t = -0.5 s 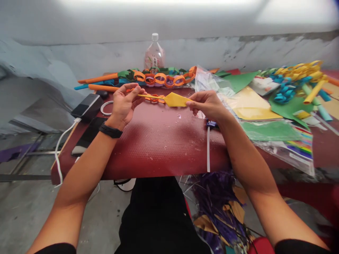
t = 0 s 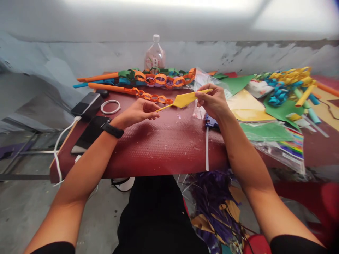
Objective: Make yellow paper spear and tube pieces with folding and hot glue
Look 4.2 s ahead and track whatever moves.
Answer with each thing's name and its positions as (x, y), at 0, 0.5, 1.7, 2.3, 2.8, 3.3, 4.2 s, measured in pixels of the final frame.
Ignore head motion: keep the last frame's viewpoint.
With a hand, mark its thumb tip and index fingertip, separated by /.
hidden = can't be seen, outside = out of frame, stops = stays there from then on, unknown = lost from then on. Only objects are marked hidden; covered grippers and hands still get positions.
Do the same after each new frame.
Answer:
yellow paper spearhead: (183, 100) (161, 66) (154, 69) (156, 72) (157, 80) (160, 82) (160, 81)
left hand: (162, 117)/(162, 114) (158, 105)/(154, 104) (169, 110)/(166, 108) (170, 110)/(166, 114) (171, 113)/(163, 118) (171, 110)/(165, 116) (172, 112)/(164, 114)
right hand: (193, 93)/(200, 92) (184, 105)/(185, 103) (165, 120)/(165, 117) (166, 117)/(169, 115) (168, 117)/(167, 115) (168, 119)/(164, 122) (168, 120)/(162, 123)

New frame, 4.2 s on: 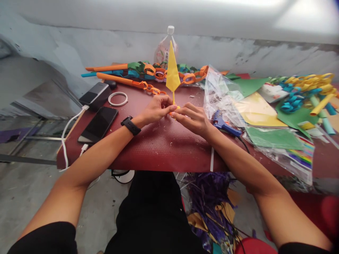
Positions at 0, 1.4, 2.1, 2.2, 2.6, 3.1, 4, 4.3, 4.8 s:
yellow paper spearhead: (173, 75) (195, 76) (194, 78) (194, 78) (200, 80) (203, 81) (204, 82) (203, 80) (206, 81)
left hand: (183, 108)/(172, 110) (185, 108)/(179, 108) (185, 109)/(180, 110) (186, 110)/(180, 111) (180, 109)/(179, 110) (180, 114)/(178, 113) (183, 112)/(178, 113) (182, 113)/(176, 113) (181, 112)/(180, 108)
right hand: (177, 116)/(170, 119) (176, 110)/(178, 113) (173, 109)/(184, 108) (173, 109)/(184, 109) (174, 109)/(184, 109) (176, 108)/(185, 109) (177, 108)/(183, 108) (177, 108)/(185, 109) (182, 104)/(185, 105)

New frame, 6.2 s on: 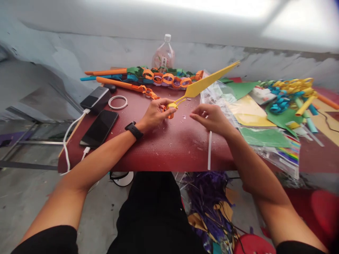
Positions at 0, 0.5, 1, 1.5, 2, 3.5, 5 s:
blue hot glue gun: (217, 124) (218, 124) (220, 120) (235, 102) (211, 108) (202, 114) (206, 115)
right hand: (189, 115)/(193, 118) (217, 130)/(217, 125) (219, 128)/(220, 121) (229, 111)/(223, 108) (200, 111)/(205, 114) (194, 117)/(202, 120) (198, 116)/(205, 120)

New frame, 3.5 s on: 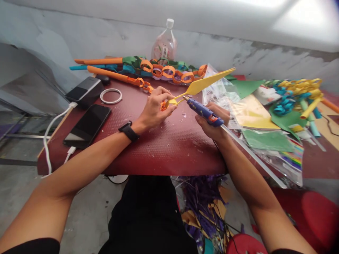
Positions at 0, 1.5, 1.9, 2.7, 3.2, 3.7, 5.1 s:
yellow paper spearhead: (202, 84) (203, 83) (196, 79) (200, 65) (209, 76) (210, 82) (200, 77)
blue hot glue gun: (206, 114) (211, 115) (220, 114) (231, 133) stops
left hand: (175, 107)/(175, 102) (174, 106)/(175, 101) (170, 102)/(171, 98) (173, 98)/(172, 94) (177, 103)/(176, 99) (178, 105)/(179, 102) (176, 103)/(175, 100)
right hand: (196, 116)/(204, 119) (200, 116)/(207, 121) (207, 120)/(220, 121) (174, 97)/(174, 103) (176, 97)/(177, 106) (178, 97)/(178, 107) (183, 95)/(183, 104)

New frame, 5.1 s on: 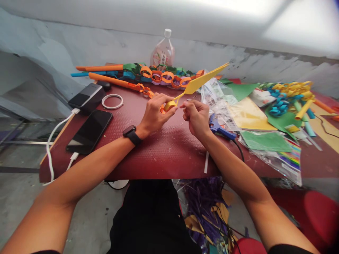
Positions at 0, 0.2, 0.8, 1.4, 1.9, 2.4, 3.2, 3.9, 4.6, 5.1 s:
yellow paper spearhead: (199, 83) (198, 81) (189, 66) (197, 77) (197, 99) (194, 104) (198, 106) (199, 101) (197, 102) (196, 104)
left hand: (176, 108)/(175, 104) (175, 107)/(174, 103) (168, 96)/(166, 92) (172, 105)/(173, 98) (172, 111)/(177, 105) (173, 112)/(176, 107) (173, 112)/(175, 109) (172, 111)/(173, 109) (175, 115)/(172, 110) (174, 115)/(173, 110)
right hand: (183, 100)/(183, 108) (186, 98)/(190, 100) (196, 91)/(195, 102) (195, 94)/(196, 98) (179, 108)/(181, 101) (180, 107)/(182, 104) (179, 109)/(178, 107) (178, 108)/(175, 104) (176, 109)/(173, 107) (177, 109)/(174, 108)

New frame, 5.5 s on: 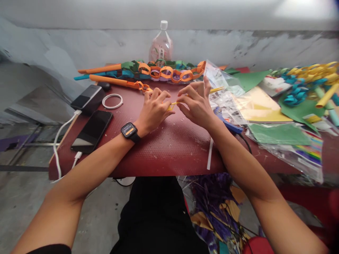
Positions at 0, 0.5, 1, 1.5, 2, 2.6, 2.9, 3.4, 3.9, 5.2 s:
yellow paper spearhead: (197, 97) (197, 97) (197, 98) (197, 98) (197, 99) (197, 99) (197, 99) (184, 66) (209, 73) (210, 78)
left hand: (174, 112)/(171, 107) (174, 112)/(171, 107) (175, 111)/(171, 108) (175, 112)/(171, 108) (174, 112)/(172, 108) (173, 112)/(171, 108) (174, 112)/(172, 108) (171, 95)/(168, 100) (177, 111)/(174, 100) (179, 109)/(176, 104)
right hand: (178, 103)/(174, 104) (179, 104)/(173, 104) (176, 104)/(175, 106) (178, 104)/(175, 106) (176, 106)/(175, 106) (178, 104)/(176, 106) (177, 105)/(175, 106) (189, 87)/(192, 98) (192, 83)/(193, 92) (175, 102)/(183, 104)

